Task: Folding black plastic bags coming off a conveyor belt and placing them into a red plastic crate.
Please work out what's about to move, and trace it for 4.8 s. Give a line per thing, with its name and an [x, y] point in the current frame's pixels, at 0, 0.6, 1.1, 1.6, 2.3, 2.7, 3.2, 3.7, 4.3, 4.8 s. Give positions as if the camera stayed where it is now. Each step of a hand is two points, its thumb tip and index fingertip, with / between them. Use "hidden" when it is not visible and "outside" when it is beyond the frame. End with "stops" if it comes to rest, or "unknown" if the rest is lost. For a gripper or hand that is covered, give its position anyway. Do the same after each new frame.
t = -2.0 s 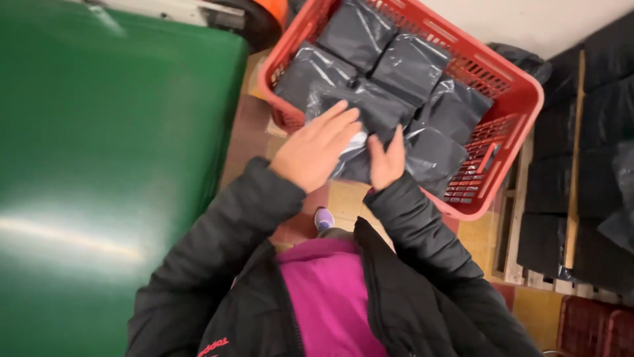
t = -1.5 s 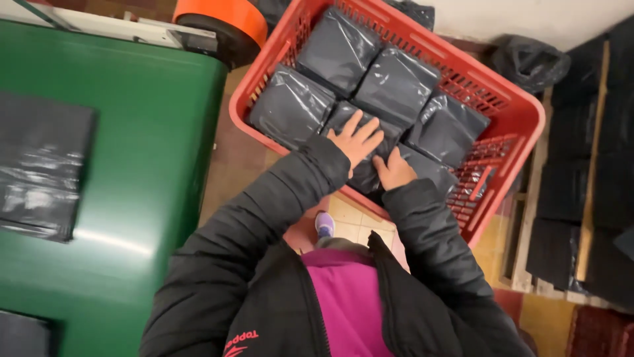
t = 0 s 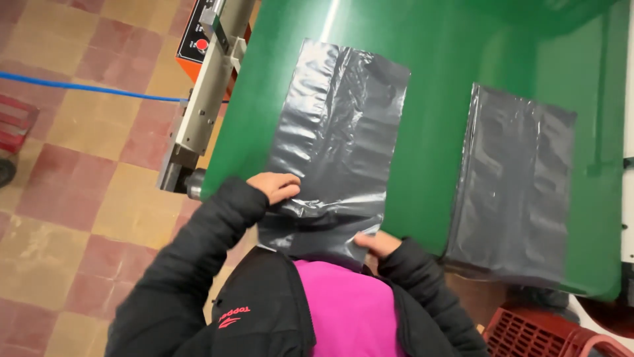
black plastic bag: [335, 154] [341, 110] [345, 95] [345, 101] [347, 118] [340, 132] [340, 136] [342, 165] [345, 160] [400, 169]
black plastic bag: [515, 183] [515, 183] [515, 183] [515, 183] [515, 183] [515, 183] [515, 183] [515, 183] [515, 183] [532, 199]
left hand: [297, 190]/[297, 185] [297, 94]/[291, 104] [299, 77]/[290, 74] [302, 76]/[298, 69] [319, 84]/[336, 88] [284, 92]/[285, 90] [294, 148]/[299, 139] [327, 160]/[326, 166] [367, 168]/[361, 150] [502, 270]/[519, 271]
right hand: [358, 234]/[350, 235] [404, 81]/[394, 80] [386, 73]/[392, 48] [380, 78]/[393, 65] [383, 80]/[387, 72] [370, 150]/[369, 146] [371, 157]/[369, 151] [335, 196]/[329, 187] [395, 260]/[381, 251] [505, 285]/[502, 273]

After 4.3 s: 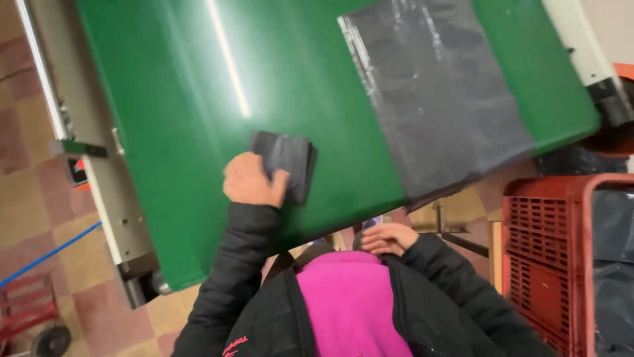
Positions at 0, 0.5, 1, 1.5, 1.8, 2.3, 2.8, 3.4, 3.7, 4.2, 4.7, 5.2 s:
black plastic bag: [284, 165] [339, 140] [339, 140] [339, 140] [339, 140] [339, 140] [339, 140] [339, 140] [339, 140] [339, 140] [345, 139] [453, 184]
black plastic bag: [436, 94] [466, 97] [500, 38] [478, 55] [491, 39] [488, 58] [505, 53] [517, 74] [527, 76] [389, 107] [353, 140] [468, 181]
left hand: [290, 174]/[273, 163] [477, 182]/[491, 175] [480, 19]/[478, 22] [431, 19]/[417, 23] [524, 30]/[521, 9] [396, 58]/[428, 51] [473, 98]/[476, 80] [494, 53]/[486, 71] [519, 56]/[499, 55] [376, 98]/[360, 95] [330, 115]/[313, 120] [476, 167]/[485, 150]
right hand: [382, 226]/[366, 224] [500, 181]/[493, 171] [599, 17]/[607, 7] outside outside [572, 28]/[573, 22] [557, 61]/[556, 52] [546, 90]/[534, 87] [544, 88]/[540, 89] [409, 110]/[411, 93] [359, 133]/[370, 115] [501, 191]/[516, 151]

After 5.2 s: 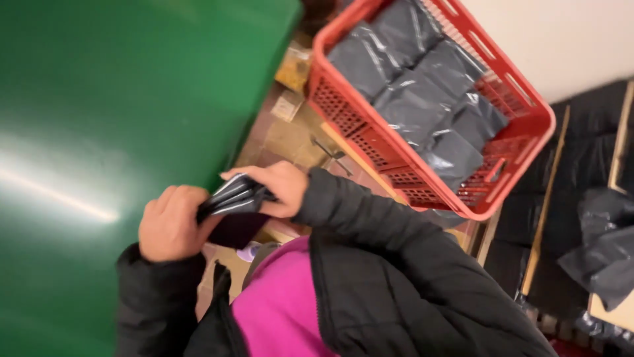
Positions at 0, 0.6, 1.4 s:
black plastic bag: [236, 210] [475, 192] hidden
black plastic bag: [238, 206] [485, 189] hidden
left hand: [220, 209]/[205, 199] [479, 187]/[494, 176] [259, 257]/[252, 246]
right hand: [259, 206]/[234, 166] [491, 192]/[491, 176] [333, 214]/[325, 215]

